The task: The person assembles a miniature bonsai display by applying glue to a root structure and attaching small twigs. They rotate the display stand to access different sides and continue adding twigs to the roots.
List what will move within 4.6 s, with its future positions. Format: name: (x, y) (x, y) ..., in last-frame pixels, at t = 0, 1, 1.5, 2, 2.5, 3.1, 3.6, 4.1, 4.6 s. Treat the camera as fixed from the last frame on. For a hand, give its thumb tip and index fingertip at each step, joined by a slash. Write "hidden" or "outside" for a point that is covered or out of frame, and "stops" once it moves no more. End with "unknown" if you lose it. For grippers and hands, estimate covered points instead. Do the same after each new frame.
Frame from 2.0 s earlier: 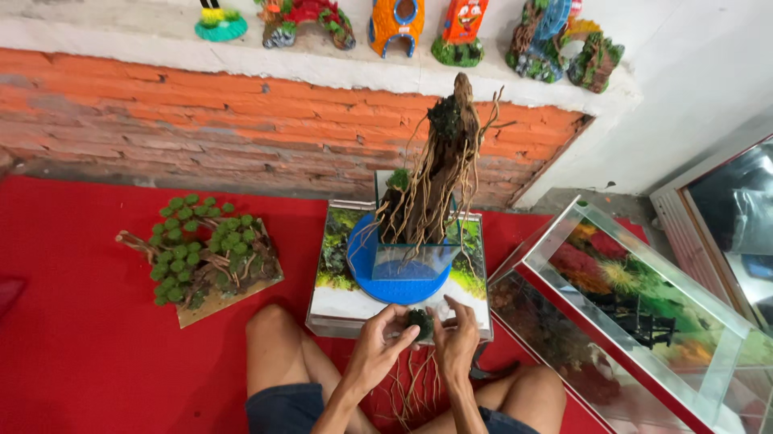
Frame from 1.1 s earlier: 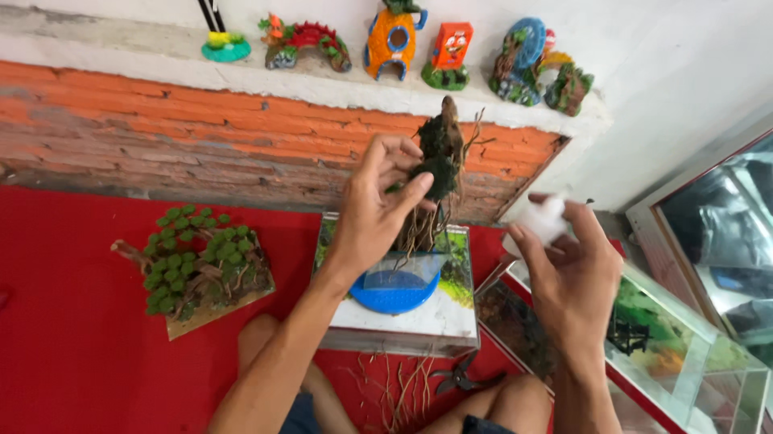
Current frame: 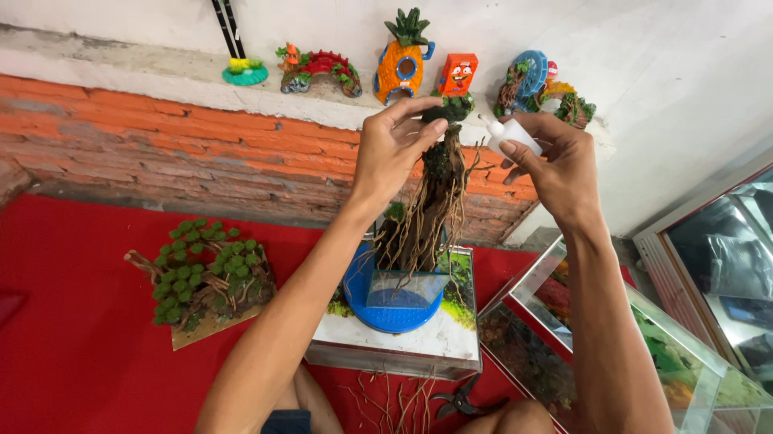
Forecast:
dark green moss clump: (444, 113) (441, 111) (444, 112) (440, 112) (446, 115) (451, 129) (452, 130) stops
white glue bottle: (513, 140) (506, 119) (506, 108) (501, 112) (502, 119) (548, 122) (520, 114) (503, 106) (499, 108)
left hand: (447, 125)/(442, 102) (441, 118)/(437, 95) (439, 123)/(438, 104) (434, 123)/(433, 107) (440, 126)/(439, 109) (461, 140)/(451, 111) (463, 140)/(451, 117) (457, 133)/(453, 115) (455, 132)/(449, 116)
right hand: (499, 141)/(505, 122) (488, 133)/(501, 112) (494, 112)/(500, 101) (490, 118)/(499, 106) (490, 125)/(500, 112) (537, 121)/(546, 120) (518, 115)/(527, 110) (469, 116)/(475, 125) (458, 126)/(466, 127)

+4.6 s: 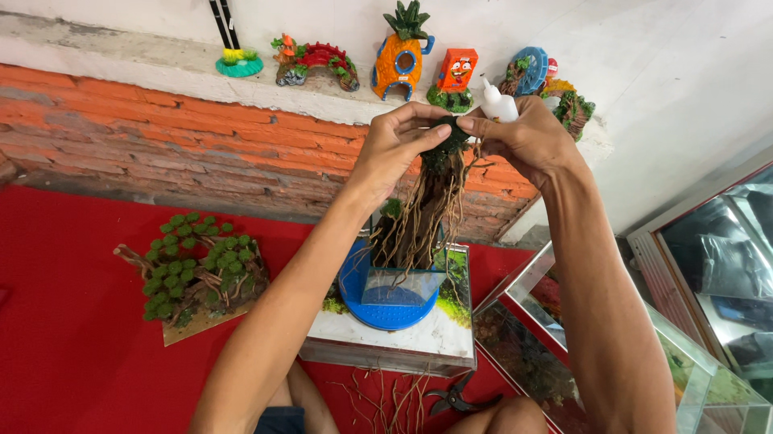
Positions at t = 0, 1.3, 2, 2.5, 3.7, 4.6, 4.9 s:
left hand: (454, 129)/(448, 112) (455, 132)/(449, 112) (455, 131)/(450, 112) (454, 131)/(449, 112) (454, 131)/(449, 111) (452, 130)/(448, 107) (426, 114)/(428, 103)
right hand: (457, 123)/(465, 123) (450, 126)/(463, 124) (453, 127)/(466, 125) (450, 128)/(463, 125) (451, 127)/(463, 125) (460, 119)/(470, 122) (474, 111)/(481, 124)

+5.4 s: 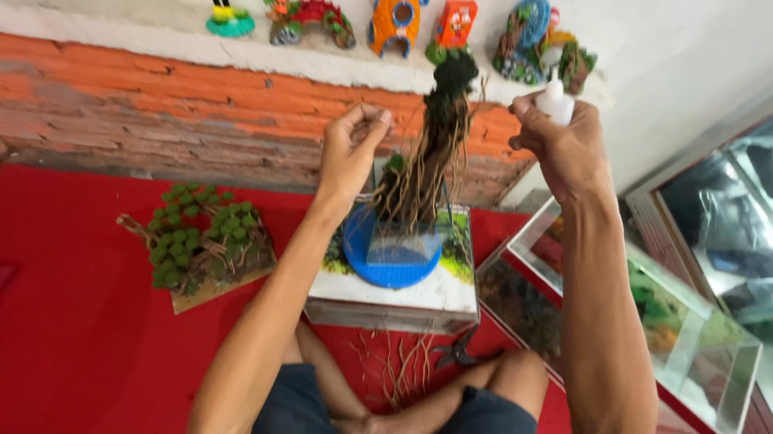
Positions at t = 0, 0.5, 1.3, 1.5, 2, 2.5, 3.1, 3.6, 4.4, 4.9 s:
white glue bottle: (553, 106) (504, 292) (433, 294) stops
left hand: (386, 116)/(393, 120) (383, 258)/(398, 267) (360, 366)/(363, 368) (358, 361)/(363, 366) (359, 330)/(363, 327) (385, 290)/(365, 255) (392, 298)/(376, 261) (398, 301)/(381, 262) (381, 319)/(377, 290) (368, 367)/(379, 355)
right hand: (514, 100)/(520, 110) (506, 273)/(506, 263) (425, 296)/(435, 286) (424, 299)/(433, 286) (457, 311)/(467, 301) (434, 279)/(439, 251) (435, 266)/(442, 239) (437, 258)/(445, 235) (458, 274)/(462, 256) (438, 344)/(429, 354)

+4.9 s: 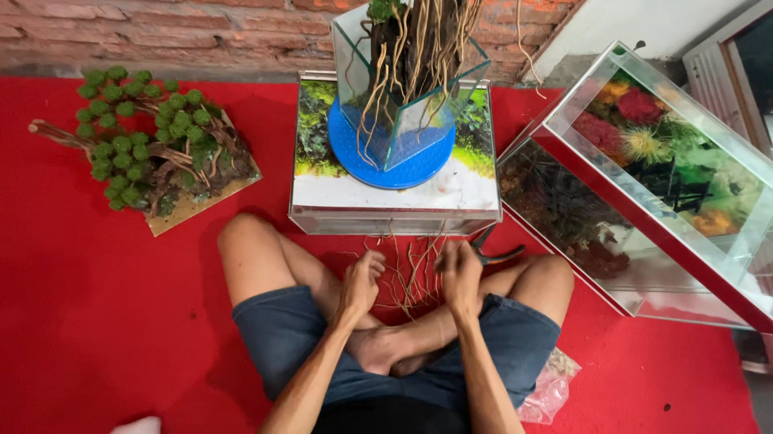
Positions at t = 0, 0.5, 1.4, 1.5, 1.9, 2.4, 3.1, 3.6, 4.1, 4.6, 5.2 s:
thin tan twig: hidden (436, 255) (443, 278) (442, 284) (425, 326) (399, 269) (420, 270) (428, 270) (420, 257) (410, 251) (407, 251)
left hand: (373, 273)/(385, 260) (381, 272)/(386, 266) (399, 287)/(406, 281) (391, 277)/(399, 264) (403, 261)/(410, 256) (366, 249)/(372, 248) (377, 262)/(376, 272) (370, 255)/(381, 289) (429, 259)/(430, 262) (416, 250)/(425, 261) (415, 255)/(421, 259)
right hand: (452, 244)/(441, 256) (416, 264)/(415, 259) (453, 242)/(449, 239) (456, 249)/(454, 243) (422, 316)/(424, 304) (449, 291)/(433, 288) (474, 258)/(456, 260) (469, 257)/(452, 259) (423, 271)/(422, 279) (414, 271)/(415, 267) (413, 270)/(412, 270)

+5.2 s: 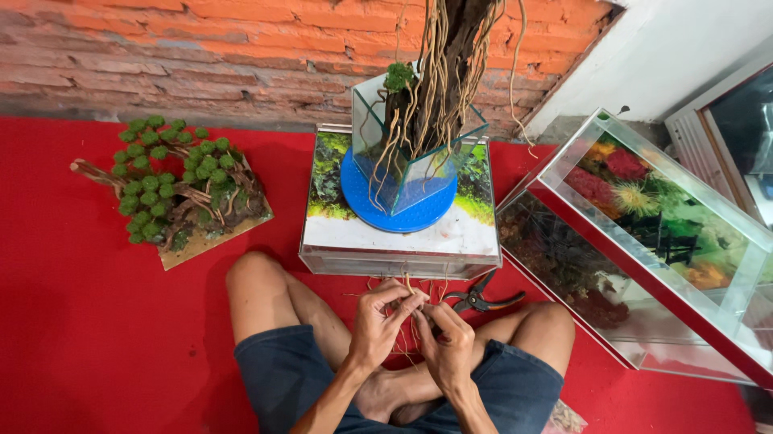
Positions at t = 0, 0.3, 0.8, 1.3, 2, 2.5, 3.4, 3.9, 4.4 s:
white glue bottle: (449, 228) (449, 228) (449, 228) (454, 243) (444, 274) (447, 275) (520, 154) outside outside
thin tan twig: (413, 293) (415, 292) (402, 288) (391, 280) (404, 277) (410, 278) (456, 23) outside outside
left hand: (421, 296)/(426, 300) (427, 303)/(429, 295) (412, 294)/(415, 291) (402, 290)/(405, 280) (413, 286)/(412, 288) (420, 288)/(419, 288) (475, 50)/(484, 62) unknown
right hand: (418, 312)/(417, 312) (420, 309)/(415, 314) (450, 251)/(472, 232) (439, 247)/(457, 253) (433, 277)/(444, 276) (435, 279)/(447, 279) (503, 159)/(514, 132) outside outside

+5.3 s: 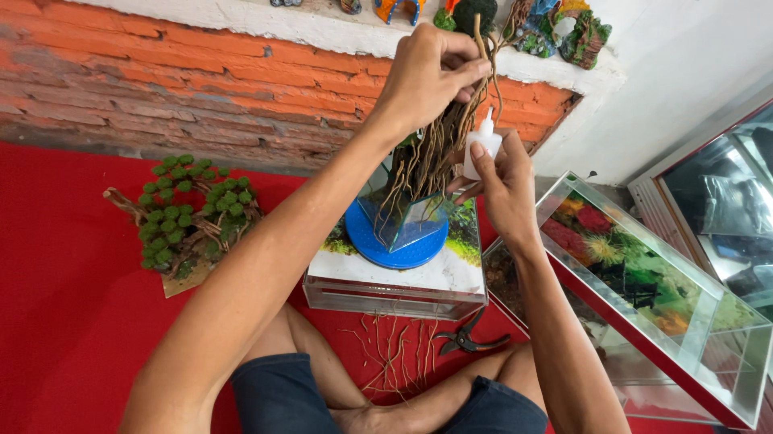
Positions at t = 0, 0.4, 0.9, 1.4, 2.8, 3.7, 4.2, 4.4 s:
white glue bottle: (482, 152) (487, 143) (515, 134) (513, 118) (518, 53) (515, 47) (528, 56) (533, 57)
thin tan twig: (482, 54) (480, 50) (474, 69) stops
left hand: (491, 67)/(488, 78) (487, 58)/(474, 90) (484, 82)/(478, 103) (485, 78)/(481, 97) (483, 78)/(483, 91) stops
right hand: (473, 147)/(477, 147) (472, 143)/(485, 145) (498, 130)/(514, 132) (499, 115)/(514, 115) (501, 52)/(523, 51) (498, 46)/(525, 54) (511, 52)/(529, 69) (517, 57)/(530, 68)

